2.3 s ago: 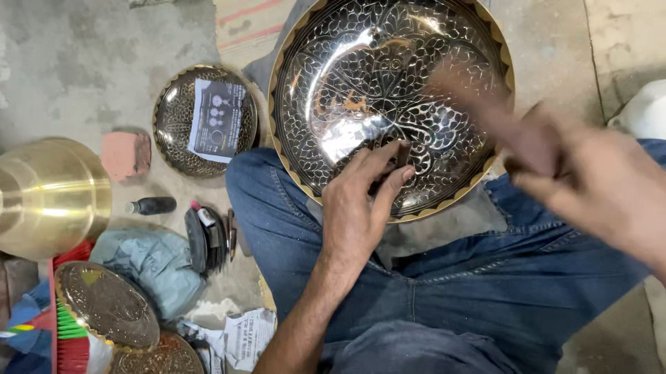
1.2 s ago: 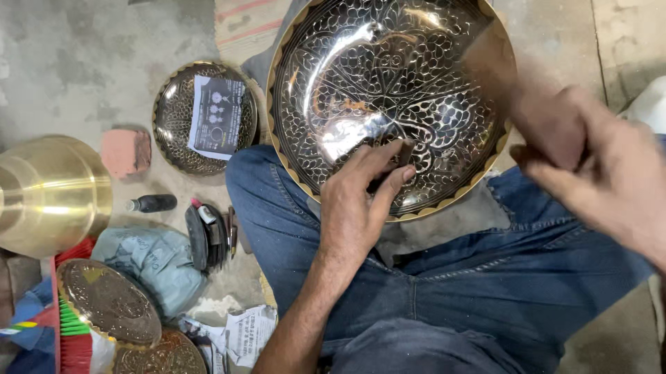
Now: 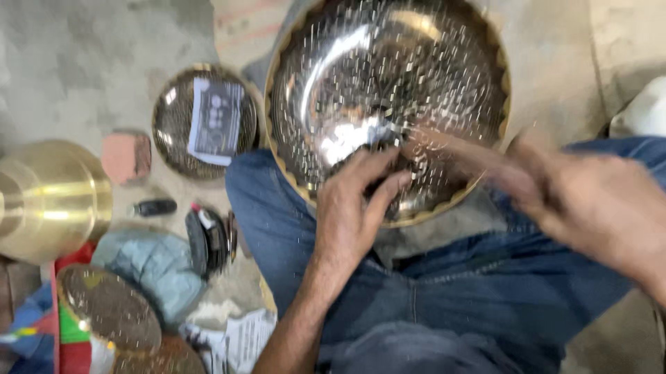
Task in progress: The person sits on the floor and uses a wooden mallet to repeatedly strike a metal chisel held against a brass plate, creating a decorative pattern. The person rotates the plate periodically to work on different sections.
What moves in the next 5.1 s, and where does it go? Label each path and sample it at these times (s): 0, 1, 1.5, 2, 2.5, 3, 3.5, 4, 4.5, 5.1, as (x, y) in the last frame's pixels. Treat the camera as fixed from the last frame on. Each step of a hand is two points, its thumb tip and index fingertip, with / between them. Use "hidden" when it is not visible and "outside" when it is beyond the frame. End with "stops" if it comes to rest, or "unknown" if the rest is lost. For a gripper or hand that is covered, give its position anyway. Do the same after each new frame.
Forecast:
large engraved black and brass plate: (388, 104) (384, 107) (404, 79) stops
wooden block mallet: (487, 163) (491, 128) (553, 60) (523, 72) (504, 122) (544, 76) (535, 82) (544, 81) (538, 112) (516, 118)
small metal chisel: (403, 158) (312, 141) (414, 137) (423, 131) (426, 131) (425, 130) (427, 131) stops
left hand: (404, 176)/(395, 149) (330, 143)/(307, 122) (428, 151)/(419, 126) (437, 149)/(428, 124) stops
right hand: (516, 201)/(526, 171) (472, 173)/(497, 128) (508, 112)/(529, 78) (507, 129)/(540, 78) (555, 150)/(562, 121) (564, 113)/(575, 66) (540, 130)/(557, 92) (540, 136)/(554, 99) (553, 140)/(570, 126) (555, 162)/(561, 123)

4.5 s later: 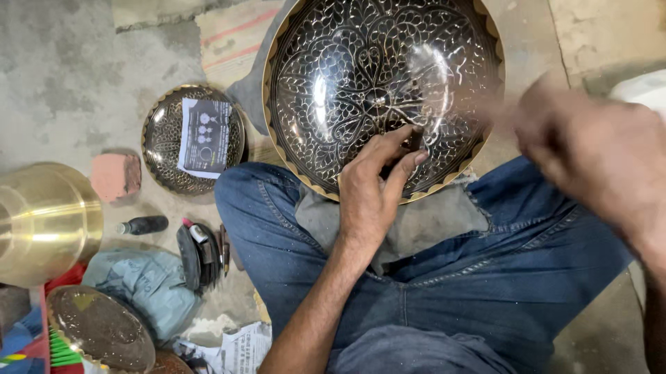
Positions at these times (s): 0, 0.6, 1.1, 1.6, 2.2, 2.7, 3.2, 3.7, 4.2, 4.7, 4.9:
large engraved black and brass plate: (383, 89) (383, 89) (383, 89) (383, 89) (383, 89) (383, 89) (383, 89) (381, 91) (411, 90) (385, 91) (385, 88)
wooden block mallet: (515, 116) (495, 123) (520, 103) (489, 148) (528, 110) (488, 152) (488, 147) (508, 88) (612, 112) (522, 89) (503, 95)
small metal chisel: (415, 138) (415, 139) (417, 140) (417, 143) (420, 142) (419, 145) (396, 150) (227, 121) (230, 140) (355, 142) (395, 143)
left hand: (423, 155)/(410, 128) (420, 158)/(410, 131) (421, 158)/(410, 132) (421, 158)/(415, 131) (424, 162)/(414, 133) (423, 163)/(414, 136) (404, 167)/(389, 140) (241, 123)/(245, 110) (243, 131)/(226, 113) (324, 135)/(320, 113) (402, 157)/(389, 136)
right hand: (531, 142)/(546, 128) (535, 163)/(538, 126) (518, 152)/(540, 132) (533, 182)/(546, 161) (516, 162)/(529, 131) (530, 194)/(545, 165) (518, 184)/(534, 156) (474, 129)/(484, 106) (527, 127)/(552, 127) (485, 132)/(502, 107) (477, 133)/(504, 119)

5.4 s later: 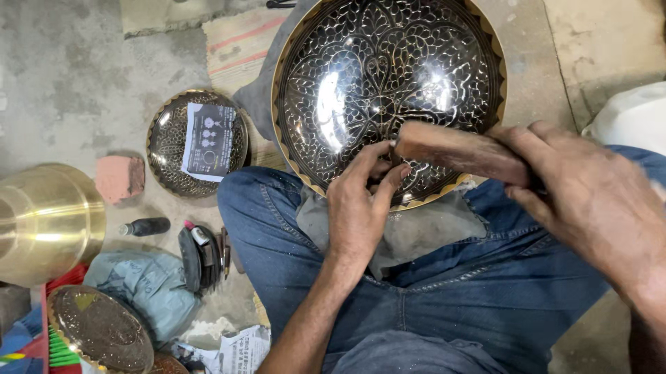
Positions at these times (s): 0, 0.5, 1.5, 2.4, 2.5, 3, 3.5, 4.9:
wooden block mallet: (466, 152) (460, 121) (456, 112) (474, 125) (464, 142) (466, 148) (531, 95) (446, 123)
left hand: (404, 170)/(388, 146) (404, 167)/(390, 147) (399, 165)/(388, 143) (403, 169)/(390, 144) (403, 171)/(391, 145) (404, 171)/(391, 147) (400, 157)/(391, 138) (393, 164)/(380, 151)
right hand: (513, 191)/(511, 139) (511, 138)/(525, 119) (508, 143)/(511, 117) (497, 160)/(495, 96) (520, 158)/(534, 141) (517, 185)/(530, 164) (494, 140)/(537, 113) (489, 128)/(489, 98)

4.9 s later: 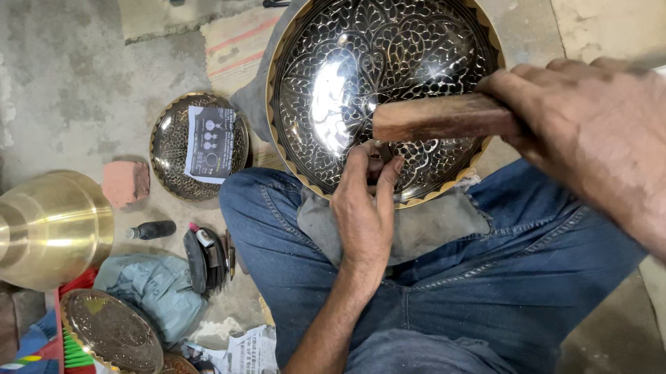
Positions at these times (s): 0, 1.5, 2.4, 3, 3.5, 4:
wooden block mallet: (447, 117) (443, 128) (443, 131) (450, 131) (455, 139) (491, 169)
small metal chisel: (384, 152) (375, 162) (376, 163) (383, 159) (381, 165) (415, 142)
left hand: (394, 162)/(381, 148) (392, 162)/(376, 144) (389, 164)/(378, 141) (393, 164)/(381, 142) (401, 168)/(392, 145) (416, 166)/(414, 135)
right hand: (491, 122)/(491, 91) (502, 125)/(521, 105) (502, 123)/(512, 99) (521, 144)/(518, 107) (508, 157)/(517, 127) (503, 220)/(520, 163)

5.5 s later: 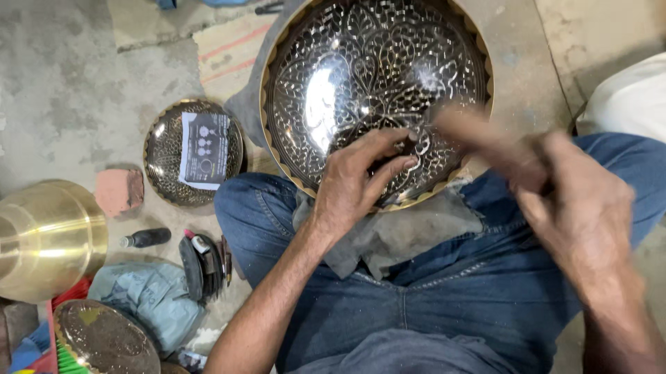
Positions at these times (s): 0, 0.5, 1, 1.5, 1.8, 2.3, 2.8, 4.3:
wooden block mallet: (494, 149) (517, 139) (536, 125) (525, 134) (548, 134) (509, 147) (527, 141) (539, 116)
right hand: (522, 184)/(536, 146) (512, 180)/(540, 150) (513, 171)/(555, 159) (524, 169)/(554, 138) (519, 168)/(559, 147) (515, 183)/(537, 167) (498, 181)/(540, 167) (513, 156)/(552, 148)

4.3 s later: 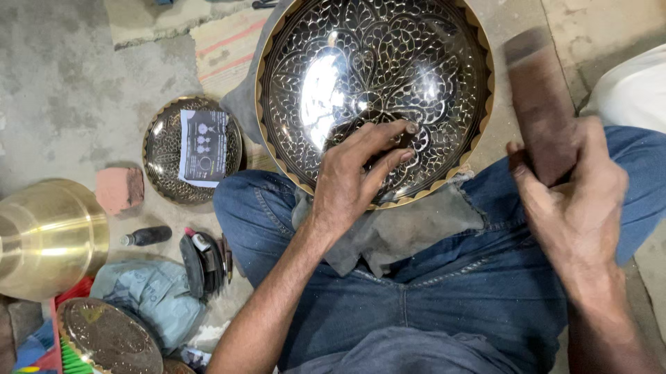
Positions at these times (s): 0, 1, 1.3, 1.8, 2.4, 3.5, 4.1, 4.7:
wooden block mallet: (542, 109) (540, 127) (477, 146) (584, 109) (539, 114) (472, 154) (479, 156) (524, 115)
small metal chisel: (407, 136) (410, 135) (405, 138) (409, 134) (409, 135) (407, 142) (409, 142) (396, 124)
left hand: (406, 157)/(405, 128) (410, 154)/(415, 126) (408, 156)/(406, 122) (406, 157)/(409, 125) (407, 158)/(412, 128) (407, 159)/(411, 122) (406, 161)/(412, 124) (397, 145)/(399, 121)
right hand: (516, 151)/(556, 142) (523, 163)/(544, 143) (535, 186)/(542, 163) (530, 149)/(562, 140) (514, 163)/(561, 152) (513, 195)/(524, 168) (510, 199)/(528, 170) (484, 164)/(517, 138)

